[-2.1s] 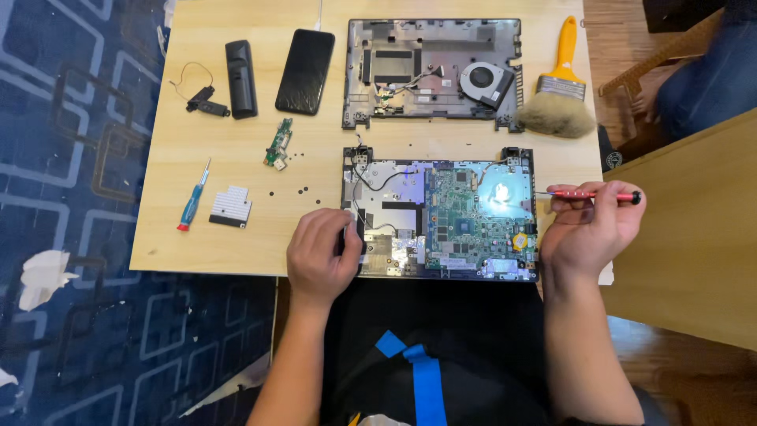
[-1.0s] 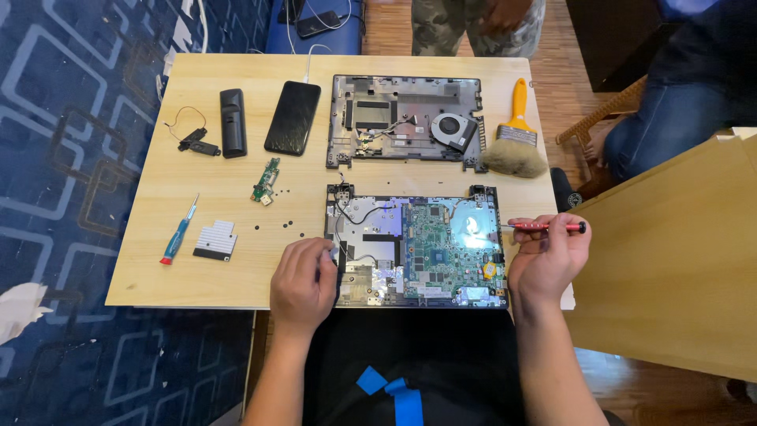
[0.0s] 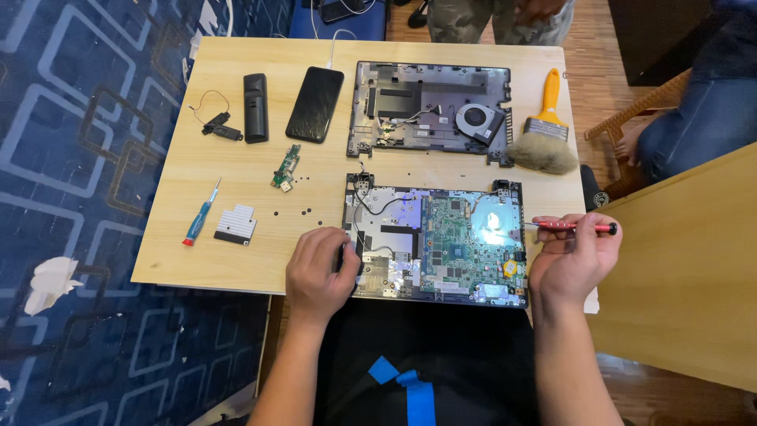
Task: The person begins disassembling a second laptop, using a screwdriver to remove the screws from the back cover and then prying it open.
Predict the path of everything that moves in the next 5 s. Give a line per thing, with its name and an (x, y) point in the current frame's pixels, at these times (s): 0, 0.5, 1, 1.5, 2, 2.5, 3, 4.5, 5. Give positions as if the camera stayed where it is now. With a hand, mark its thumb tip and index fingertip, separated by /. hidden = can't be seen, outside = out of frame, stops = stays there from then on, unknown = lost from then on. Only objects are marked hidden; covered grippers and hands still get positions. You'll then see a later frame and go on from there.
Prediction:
left hand: (348, 243)/(350, 241) (348, 244)/(348, 238) (346, 243)/(346, 239) (344, 243)/(346, 239) (347, 241)/(348, 237) (346, 245)/(348, 239) (387, 277)/(373, 240) (407, 288)/(396, 246) (396, 270)/(393, 241)
right hand: (600, 214)/(593, 221) (588, 213)/(590, 221) (588, 211)/(591, 221) (584, 212)/(589, 222) (585, 210)/(589, 219) (591, 210)/(584, 222) (588, 211)/(590, 222) (588, 227)/(595, 235) (587, 223)/(590, 232)

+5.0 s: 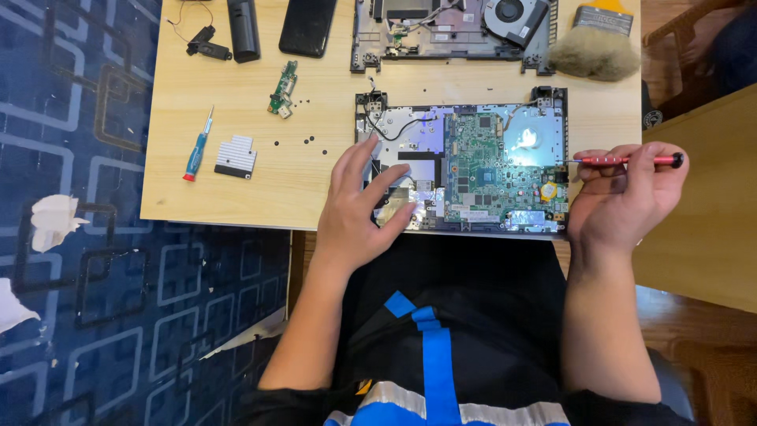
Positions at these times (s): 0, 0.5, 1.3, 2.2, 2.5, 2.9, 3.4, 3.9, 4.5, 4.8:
red precision screwdriver: (623, 161) (621, 160) (620, 161) (621, 160) (620, 161) (621, 160) (623, 159) (627, 156) (648, 157) (651, 156)
left hand: (412, 203)/(408, 171) (418, 187)/(419, 187) (423, 192)/(415, 191) (433, 209)/(424, 201) (429, 207)/(421, 207) (431, 213)/(420, 211) (436, 210)/(425, 207) (426, 207)/(421, 204) (418, 191)/(420, 205) (422, 201)/(434, 204)
right hand: (646, 142)/(648, 153) (647, 141)/(647, 152) (644, 143)/(648, 153) (650, 141)/(645, 153) (642, 143)/(646, 153) (650, 140)/(646, 152) (651, 140)/(648, 152) (659, 140)/(652, 153) (683, 144)/(663, 158) (685, 143)/(673, 155)

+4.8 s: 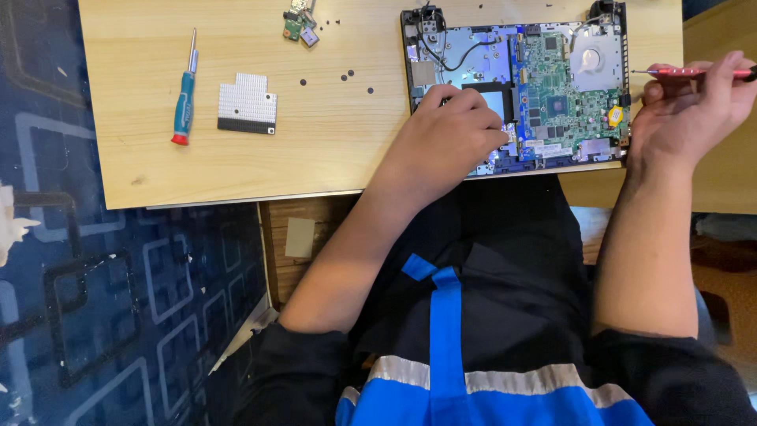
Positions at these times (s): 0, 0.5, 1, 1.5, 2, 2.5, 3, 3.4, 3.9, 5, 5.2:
red precision screwdriver: (695, 73) (685, 76) (676, 78) (675, 80) (685, 76) (673, 80) (690, 113) (671, 151) (671, 76) (717, 94) (700, 95)
left hand: (480, 141)/(498, 142) (497, 154)/(493, 158) (501, 151)/(498, 152) (499, 160)/(503, 121) (451, 113)/(431, 70) (442, 107)/(424, 77) (557, 149)/(572, 119) (625, 161)/(624, 153) (458, 96)/(442, 115) (463, 162)/(444, 147) (465, 162)/(446, 146)
right hand: (739, 54)/(714, 70) (724, 59)/(703, 73) (706, 59)/(701, 72) (719, 59)/(705, 65) (731, 58)/(710, 66) (721, 61)/(701, 66) (731, 96)/(706, 104) (706, 146)/(681, 149) (698, 55)/(687, 67) (751, 85)/(731, 84) (732, 84)/(713, 84)

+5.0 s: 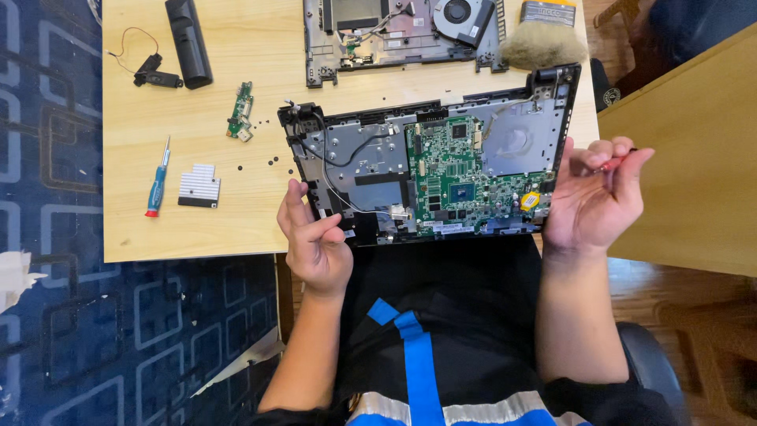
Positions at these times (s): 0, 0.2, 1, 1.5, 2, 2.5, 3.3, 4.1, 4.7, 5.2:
red precision screwdriver: (613, 162) (602, 162) (596, 157) (590, 159) (586, 160) (585, 159) (579, 156) (560, 146) (554, 148) (547, 187)
left hand: (338, 235)/(336, 219) (340, 235)/(338, 219) (350, 238)/(339, 221) (365, 234)/(341, 224) (368, 232)/(340, 229) (367, 231)/(341, 229) (370, 233)/(343, 229) (383, 208)/(364, 191) (382, 207)/(374, 201) (429, 220)/(423, 206)
right hand: (647, 153)/(620, 154) (635, 151)/(609, 153) (625, 143)/(604, 150) (621, 144)/(601, 151) (619, 144)/(599, 152) (618, 144)/(599, 151) (614, 142)/(596, 150) (586, 131)/(582, 141) (577, 132)/(583, 146) (557, 176)/(558, 181)

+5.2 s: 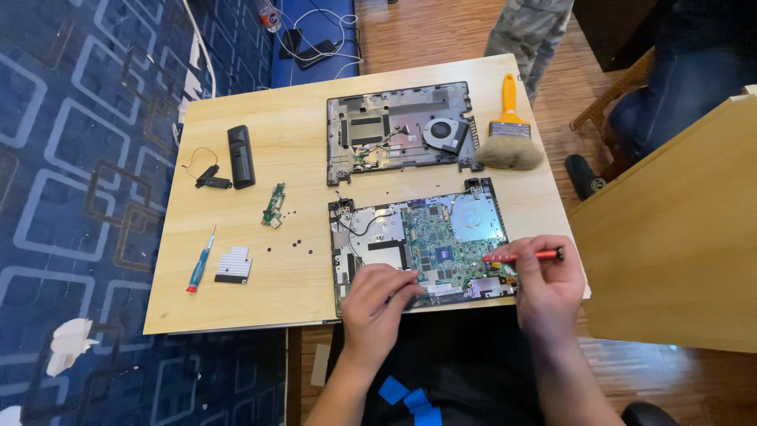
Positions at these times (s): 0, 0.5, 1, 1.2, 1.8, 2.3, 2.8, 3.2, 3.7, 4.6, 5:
red precision screwdriver: (518, 257) (489, 300) (491, 310) (489, 310) (479, 324) (465, 330) (459, 326) (465, 325) (460, 333) (471, 327) (473, 332)
left hand: (423, 287)/(417, 275) (449, 314)/(427, 297) (448, 312)/(422, 293) (448, 319)/(422, 297) (432, 330)/(407, 300) (428, 331)/(406, 302) (420, 315)/(402, 295) (406, 313)/(405, 301) (411, 331)/(417, 312) (420, 329)/(425, 310) (428, 333)/(432, 315)
right hand: (525, 248)/(526, 252) (497, 301)/(502, 295) (497, 313)/(509, 307) (497, 311)/(509, 306) (488, 340)/(505, 325) (475, 350)/(493, 354) (472, 347)/(486, 355) (484, 347)/(498, 351) (470, 350)/(488, 355) (480, 342)/(494, 341) (479, 346)/(497, 347)

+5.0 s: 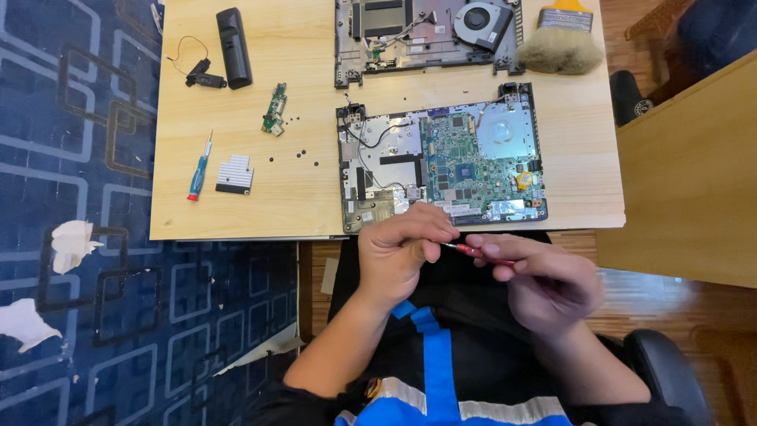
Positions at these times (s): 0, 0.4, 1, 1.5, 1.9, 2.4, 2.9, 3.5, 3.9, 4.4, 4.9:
red precision screwdriver: (491, 257) (507, 250) (594, 192) (620, 140) (612, 142) (611, 141) stops
left hand: (442, 255)/(448, 237) (452, 264)/(452, 238) (395, 218)/(374, 179) (370, 189)/(345, 162) (359, 184)/(345, 165) (353, 183)/(344, 168) (337, 183)/(342, 185) stops
right hand: (495, 272)/(514, 274) (512, 262)/(530, 246) (610, 191)/(612, 187) (658, 130)/(641, 138) (650, 126)/(633, 139) (653, 125)/(635, 140) (648, 122)/(633, 136) (647, 124)/(635, 137) (642, 117)/(633, 139) (646, 118)/(633, 135) (638, 118)/(632, 135)

